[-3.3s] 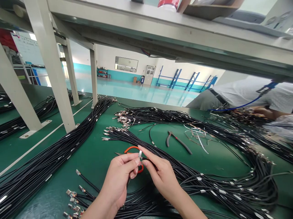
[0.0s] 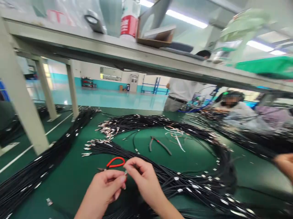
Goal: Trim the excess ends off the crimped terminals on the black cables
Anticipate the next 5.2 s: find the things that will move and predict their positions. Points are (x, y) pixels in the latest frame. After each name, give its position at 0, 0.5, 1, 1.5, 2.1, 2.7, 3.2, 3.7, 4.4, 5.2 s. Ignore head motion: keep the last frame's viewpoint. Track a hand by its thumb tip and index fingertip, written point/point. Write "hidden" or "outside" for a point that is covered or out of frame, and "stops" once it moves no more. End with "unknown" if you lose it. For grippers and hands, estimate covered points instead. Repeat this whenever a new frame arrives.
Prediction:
black cable with metal terminal: (125, 174) (122, 171) (123, 171) (115, 166) (117, 167) stops
left hand: (129, 174)/(127, 184) (123, 173)/(124, 168) (125, 171)/(125, 184) (117, 166)/(120, 171) (118, 169)/(120, 180) (118, 170)/(122, 175) (119, 172)/(122, 179) (120, 171)/(124, 174) (119, 171)/(124, 176) (119, 173)/(122, 183)
right hand: (126, 165)/(124, 170) (124, 163)/(126, 169) (125, 162)/(125, 168) (124, 170)/(119, 156) (123, 170)/(119, 157) (123, 171)/(119, 158) (124, 171)/(119, 158) stops

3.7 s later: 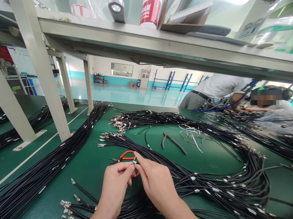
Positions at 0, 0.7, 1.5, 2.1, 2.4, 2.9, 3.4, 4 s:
black cable with metal terminal: (134, 161) (134, 161) (135, 162) (135, 162) (135, 162) (142, 166) (142, 165) (140, 163)
left hand: (136, 164)/(140, 167) (136, 164)/(140, 169) (136, 165)/(138, 175) (136, 166)/(140, 170) (137, 164)/(140, 173) (144, 168)/(143, 163) (142, 167)/(142, 168) (142, 164)/(140, 167)
right hand: (140, 164)/(134, 153) (140, 165)/(134, 153) (140, 166)/(134, 154) (140, 165)/(135, 156) (141, 161)/(134, 156) (144, 156)/(146, 165) (144, 156)/(146, 165) (143, 156)/(143, 165)

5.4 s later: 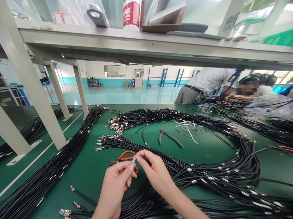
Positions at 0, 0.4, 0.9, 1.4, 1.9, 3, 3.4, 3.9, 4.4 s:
short black wire piece: hidden hidden hidden (139, 153) (135, 160) (135, 160) (135, 160) (135, 161) hidden
left hand: (136, 162)/(138, 170) (135, 162)/(137, 172) (135, 163)/(137, 174) (132, 160)/(135, 164) (131, 158)/(135, 166) (131, 160)/(135, 171) (131, 160)/(134, 173) (131, 160)/(134, 173) (133, 161)/(137, 164)
right hand: (137, 155)/(136, 162) (135, 158)/(132, 162) (134, 156)/(132, 162) (137, 155)/(132, 153) (134, 162)/(129, 149) (134, 161)/(127, 153) (134, 161)/(126, 154) (135, 163)/(128, 149) (139, 154)/(135, 151)

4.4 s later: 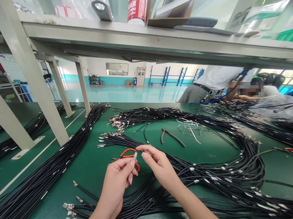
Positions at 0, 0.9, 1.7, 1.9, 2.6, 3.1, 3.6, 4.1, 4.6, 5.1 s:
black cable with metal terminal: (135, 157) (139, 160) (132, 156) (132, 156) (133, 157) (133, 157) (132, 157) (128, 156) (131, 156) (131, 156)
short black wire piece: hidden hidden hidden (138, 155) (136, 159) (137, 157) (136, 158) (132, 165) (136, 156) (137, 157)
left hand: (136, 159)/(139, 162) (141, 163)/(142, 162) (133, 156)/(135, 154) (133, 156)/(137, 156) (136, 158)/(136, 156) (135, 158)/(136, 156) (135, 158)/(135, 157) (132, 157)/(132, 154) (133, 157)/(133, 154) (134, 157)/(134, 155)
right hand: (142, 152)/(137, 149) (140, 152)/(143, 162) (141, 152)/(138, 153) (139, 153)/(138, 164) (136, 158)/(139, 172) (137, 158)/(139, 169) (136, 158)/(136, 170) (135, 160)/(135, 172) (137, 157)/(132, 155) (137, 160)/(131, 149)

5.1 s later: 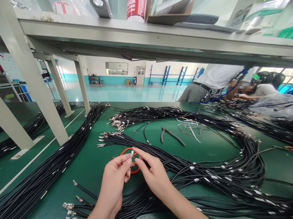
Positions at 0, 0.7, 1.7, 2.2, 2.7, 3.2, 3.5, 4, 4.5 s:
black cable with metal terminal: (131, 155) (132, 156) (135, 158) (137, 159) stops
left hand: (134, 156)/(134, 154) (134, 157)/(135, 154) (136, 160)/(138, 159) (137, 160)/(140, 159) (137, 160)/(141, 159) (138, 161)/(141, 159) (140, 161)/(140, 159) (140, 162)/(137, 156) (140, 162)/(143, 170)
right hand: (137, 159)/(131, 149) (137, 159)/(130, 149) (147, 150)/(139, 145) (137, 156)/(136, 156) (137, 159)/(135, 156) (136, 160)/(134, 157) (140, 154)/(138, 159) stops

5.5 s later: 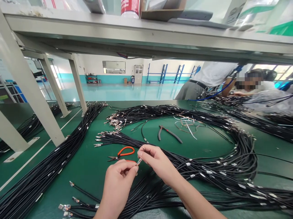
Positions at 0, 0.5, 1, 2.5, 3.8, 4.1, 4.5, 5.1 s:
black cable with metal terminal: (139, 162) (138, 160) (138, 160) (137, 159) (130, 153) (101, 160) hidden hidden
short black wire piece: hidden hidden hidden hidden (141, 151) (158, 137) (143, 148) (144, 155)
left hand: (139, 165)/(142, 168) (138, 163)/(139, 159) (138, 162)/(137, 156) (138, 163)/(140, 166) (131, 158)/(132, 157) (104, 159)/(98, 145) (84, 190)/(89, 195) (105, 132)/(109, 133)
right hand: (138, 151)/(141, 159) (139, 151)/(144, 162) (139, 150)/(143, 161) (138, 150)/(141, 160) (144, 144)/(142, 154) (156, 137)/(151, 137) (146, 148)/(144, 149) (147, 155)/(144, 157)

